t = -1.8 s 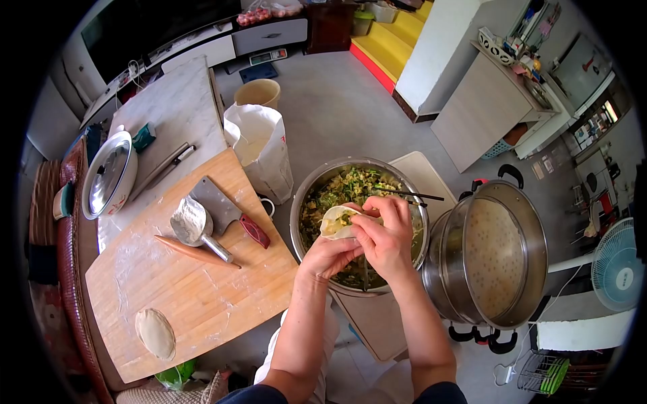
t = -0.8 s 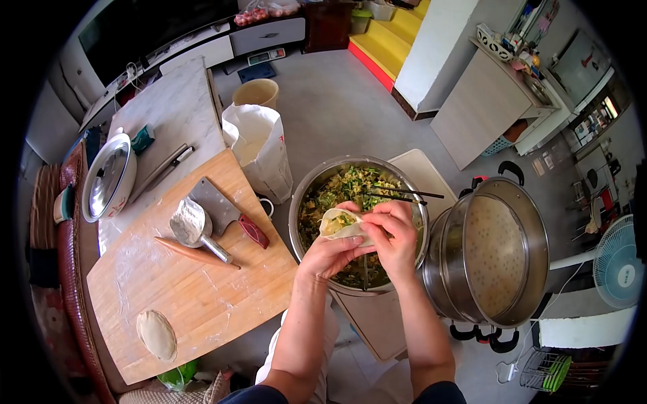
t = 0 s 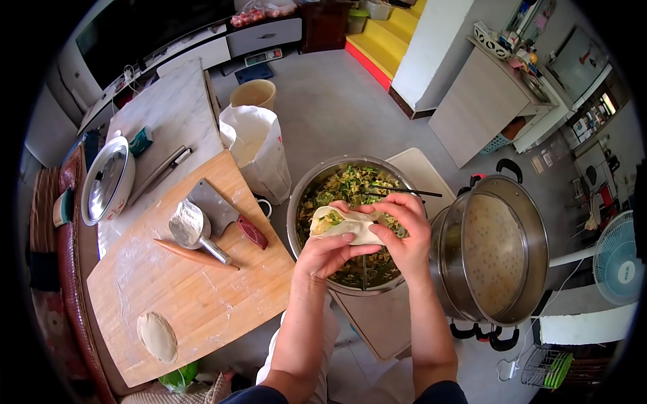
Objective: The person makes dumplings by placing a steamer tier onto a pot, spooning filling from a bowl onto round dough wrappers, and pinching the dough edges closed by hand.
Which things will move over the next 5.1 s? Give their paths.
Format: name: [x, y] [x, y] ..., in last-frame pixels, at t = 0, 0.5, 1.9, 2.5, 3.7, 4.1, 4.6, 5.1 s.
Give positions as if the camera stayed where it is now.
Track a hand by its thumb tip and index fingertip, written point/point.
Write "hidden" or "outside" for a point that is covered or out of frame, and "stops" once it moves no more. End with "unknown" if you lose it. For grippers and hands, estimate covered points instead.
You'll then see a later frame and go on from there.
filled dough dumpling: [345, 225] [341, 226] [342, 222] [353, 225] [379, 231] [378, 228] [379, 233] [381, 234]
left hand: [353, 237]/[349, 206] [344, 238]/[339, 203] [348, 231]/[343, 201] [345, 236]/[342, 201] [373, 238]/[369, 206] [369, 234]/[365, 204] [376, 240]/[373, 208] [380, 242]/[377, 209]
right hand: [373, 227]/[380, 206] [368, 236]/[377, 213] [366, 225]/[369, 205] [375, 254]/[388, 203] [403, 243]/[407, 238] [399, 252]/[406, 234] [404, 246]/[409, 237] [407, 244]/[411, 235]

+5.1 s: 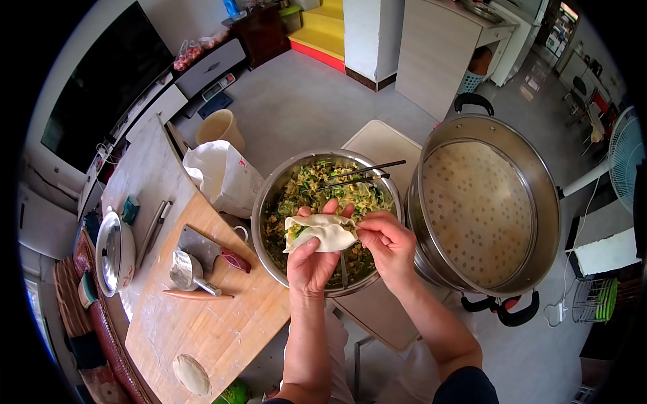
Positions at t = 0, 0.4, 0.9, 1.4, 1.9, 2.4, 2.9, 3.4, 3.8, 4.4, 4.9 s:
filled dough dumpling: [319, 233] [318, 230] [320, 233] [322, 234] [323, 233] [325, 233] [326, 232] [328, 235] [330, 235] [341, 240] [349, 241]
left hand: [316, 243]/[306, 209] [315, 240]/[302, 208] [320, 245]/[308, 210] [324, 245]/[313, 211] [334, 247]/[317, 208] [339, 246]/[323, 209] [341, 244]/[326, 207] [350, 247]/[335, 212] [355, 249]/[342, 214] [365, 251]/[345, 219] [324, 263]/[312, 228]
right hand: [359, 234]/[358, 224] [352, 238]/[356, 224] [358, 235]/[364, 226] [358, 235]/[362, 226] [358, 233]/[363, 227] [356, 235]/[359, 222] [358, 235]/[362, 221] [359, 232]/[363, 223] [358, 235]/[360, 226] [345, 272]/[341, 208] [355, 268]/[343, 226]

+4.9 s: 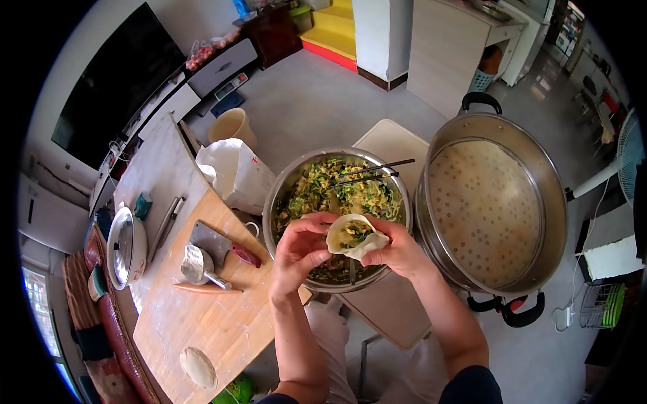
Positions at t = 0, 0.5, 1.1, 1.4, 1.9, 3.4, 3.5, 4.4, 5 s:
left hand: [331, 257]/[320, 223] [330, 241]/[333, 232] [328, 247]/[327, 229] [336, 247]/[336, 239] [340, 235]/[336, 228] [344, 244]/[344, 236] [346, 242]/[343, 234] [348, 244]/[344, 236] [349, 242]/[345, 229]

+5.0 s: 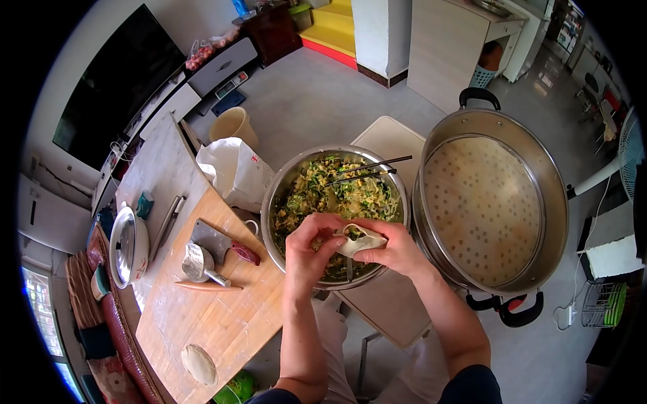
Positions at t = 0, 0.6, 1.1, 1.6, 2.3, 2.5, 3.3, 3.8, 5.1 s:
left hand: [344, 240]/[339, 226] [344, 239]/[335, 227] [353, 240]/[344, 226] [351, 246]/[348, 228] [349, 247]/[341, 223] [346, 249]/[342, 226] [355, 246]/[352, 228] [353, 240]/[349, 230] [361, 248]/[357, 231]

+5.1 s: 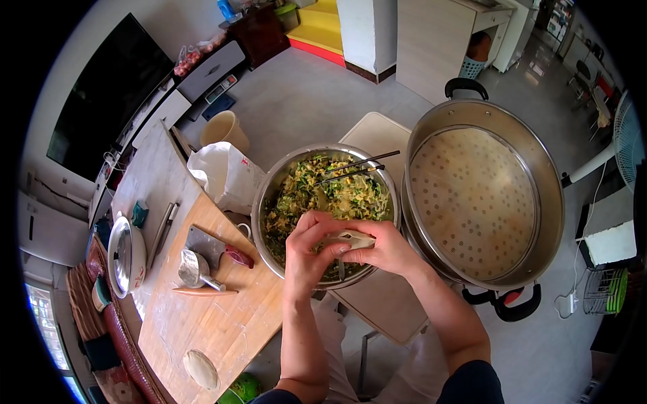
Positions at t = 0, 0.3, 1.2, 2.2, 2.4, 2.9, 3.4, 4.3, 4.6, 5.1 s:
filled dough dumpling: [351, 241] [352, 244] [338, 250] outside outside hidden outside hidden hidden hidden
left hand: [349, 247]/[343, 230] [347, 244]/[344, 231] [291, 282]/[290, 201] outside outside unknown
right hand: [341, 258]/[338, 228] [342, 260]/[337, 232] [358, 225]/[325, 228] outside unknown

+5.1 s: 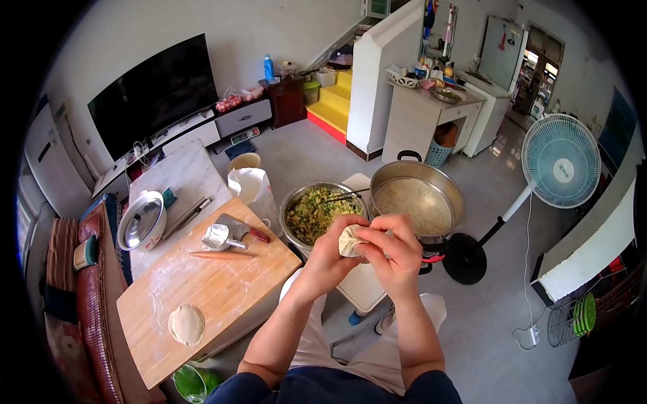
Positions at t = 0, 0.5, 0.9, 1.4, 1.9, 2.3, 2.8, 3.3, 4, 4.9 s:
filled dough dumpling: [354, 241] [352, 243] [348, 250] [343, 252] [343, 244] [332, 244] [331, 243] [328, 240] [292, 259] [241, 279]
left hand: [363, 258]/[363, 223] [360, 252]/[359, 222] [361, 260]/[359, 230] [365, 268]/[352, 228] [356, 257]/[342, 223] [349, 258]/[343, 222] [317, 240]/[327, 220] [291, 229]/[323, 217] [275, 250]/[291, 247] [231, 285]/[229, 280]
right hand: [358, 247]/[366, 233] [350, 255]/[356, 236] [342, 261]/[353, 237] [353, 268]/[359, 243] [343, 254]/[350, 223] [338, 248]/[336, 223] [354, 236]/[349, 214] [354, 233]/[347, 211] [286, 273]/[284, 259] [252, 277]/[251, 270]

